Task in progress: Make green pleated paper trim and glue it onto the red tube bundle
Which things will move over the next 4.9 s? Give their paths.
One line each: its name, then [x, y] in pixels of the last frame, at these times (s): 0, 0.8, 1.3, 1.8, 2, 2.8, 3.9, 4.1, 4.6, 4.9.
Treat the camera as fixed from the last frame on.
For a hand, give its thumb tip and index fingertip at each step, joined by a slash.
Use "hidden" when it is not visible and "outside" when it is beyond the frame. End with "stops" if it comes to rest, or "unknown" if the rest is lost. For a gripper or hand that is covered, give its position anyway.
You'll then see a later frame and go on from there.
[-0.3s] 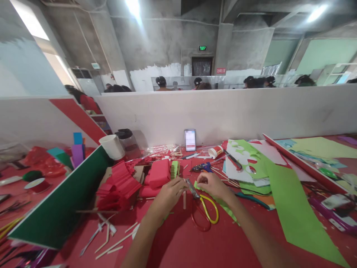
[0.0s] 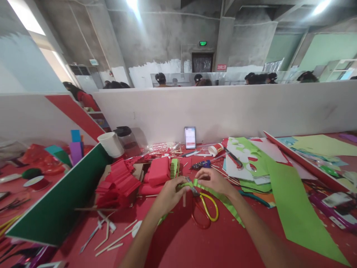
long green pleated paper strip: [224, 199] [222, 199] [221, 200] [222, 200] [222, 200] [219, 204] stops
short green pleated paper strip: [184, 185] [185, 191] [186, 191] [185, 191] [185, 191] [184, 194] stops
left hand: [189, 187]/[189, 190] [192, 189]/[189, 202] [193, 191]/[191, 203] [192, 190]/[189, 204] [192, 190]/[188, 204] [191, 193]/[187, 206] [189, 193]/[187, 206] [189, 193]/[187, 206] [189, 193]/[187, 206] [189, 192]/[188, 201]
right hand: [198, 183]/[197, 180] [196, 186]/[193, 185] [195, 187]/[192, 186] [195, 188]/[192, 187] [195, 188]/[191, 187] [194, 197]/[189, 187] [191, 196]/[187, 187] stops

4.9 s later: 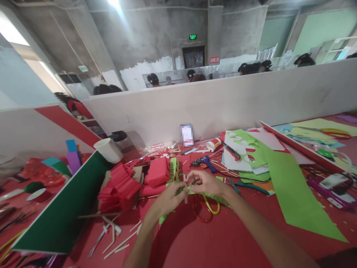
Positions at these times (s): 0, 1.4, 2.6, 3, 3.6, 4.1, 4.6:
long green pleated paper strip: [216, 197] [208, 191] [223, 196] [231, 201] [232, 213] [232, 204] [228, 205]
short green pleated paper strip: [182, 191] [192, 184] [187, 190] [176, 205] [189, 191] [189, 195] [192, 192]
left hand: [189, 189]/[188, 198] [190, 181]/[189, 192] [192, 185]/[194, 182] [192, 188]/[192, 185] [184, 209]/[190, 186] [180, 200]/[185, 187] [163, 174]/[156, 166]
right hand: [188, 192]/[188, 184] [190, 179]/[191, 177] [195, 181]/[195, 179] [198, 194]/[191, 184] [206, 180]/[201, 175] [209, 166]/[207, 163] [210, 176]/[206, 170]

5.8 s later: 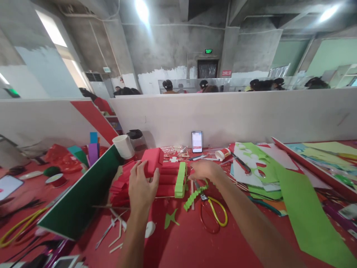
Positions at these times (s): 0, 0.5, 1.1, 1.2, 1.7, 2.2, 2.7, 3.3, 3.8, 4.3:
short green pleated paper strip: [192, 198] [185, 199] stops
red paper tube bundle with green trim: [168, 180] [168, 180] [168, 180] [168, 180] [168, 180] [170, 181] [168, 185] [168, 174] [198, 170] [218, 170]
red paper box: [152, 162] [149, 161] [152, 162] [152, 161] [154, 163] [152, 162] [150, 162] [135, 159] [158, 161] [173, 173]
left hand: [156, 169]/[149, 161] [155, 170]/[147, 162] [157, 170]/[149, 162] [158, 170]/[149, 162] [160, 171]/[153, 163] [158, 170]/[150, 162] [157, 170]/[149, 162] [141, 169]/[129, 161] [160, 170]/[152, 162] [173, 183]/[171, 171]
right hand: [190, 180]/[192, 174] [185, 182]/[185, 173] [174, 169]/[173, 160] [172, 163]/[172, 157] [180, 169]/[180, 168] [169, 170]/[175, 164] [170, 172]/[174, 167] [172, 161]/[174, 159] [204, 155]/[204, 156] [226, 157]/[226, 158]

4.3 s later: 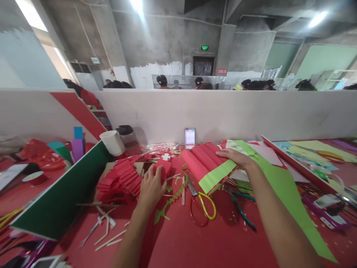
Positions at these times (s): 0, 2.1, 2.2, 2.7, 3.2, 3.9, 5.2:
long green pleated paper strip: [185, 179] hidden [187, 178] [197, 179] [183, 155] [193, 152] [194, 178]
short green pleated paper strip: [172, 199] hidden [177, 197] [184, 198] [201, 168] [197, 165] hidden
red paper tube bundle with green trim: [208, 166] [230, 175] [230, 176] [228, 177] [207, 191] [203, 201] [203, 201]
right hand: [216, 153]/[216, 155] [238, 164]/[240, 164] [238, 164]/[240, 165] [237, 166]/[237, 166] [213, 176]/[212, 173] [195, 161]/[191, 153] [205, 169]/[201, 170]

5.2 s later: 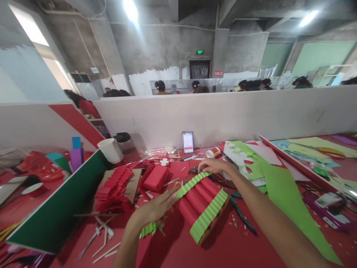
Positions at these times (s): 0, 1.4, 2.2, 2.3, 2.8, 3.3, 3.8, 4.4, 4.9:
long green pleated paper strip: [192, 182] [193, 195] [200, 213] [201, 212] [207, 205] [187, 200] [184, 175] [184, 169] [188, 170]
short green pleated paper strip: hidden [169, 195] [170, 219] [170, 228] [168, 225] [156, 183] [159, 165] [168, 173] [190, 186]
red paper tube bundle with green trim: [202, 206] [191, 181] [196, 190] [196, 190] [196, 188] [196, 188] [181, 194] [179, 188] [185, 185]
right hand: [203, 172]/[199, 174] [207, 173]/[207, 160] [209, 193]/[207, 174] [210, 191]/[208, 174] [209, 185]/[207, 170] [208, 191]/[207, 175] [196, 207]/[190, 193] [193, 195]/[184, 193] [199, 196]/[189, 196]

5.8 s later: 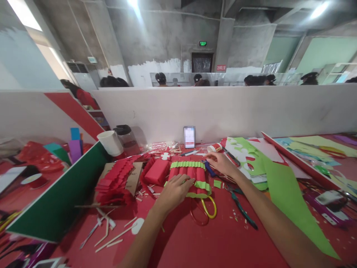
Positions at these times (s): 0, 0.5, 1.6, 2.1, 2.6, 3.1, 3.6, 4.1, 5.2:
right hand: [208, 162]/[204, 159] [201, 162]/[201, 163] stops

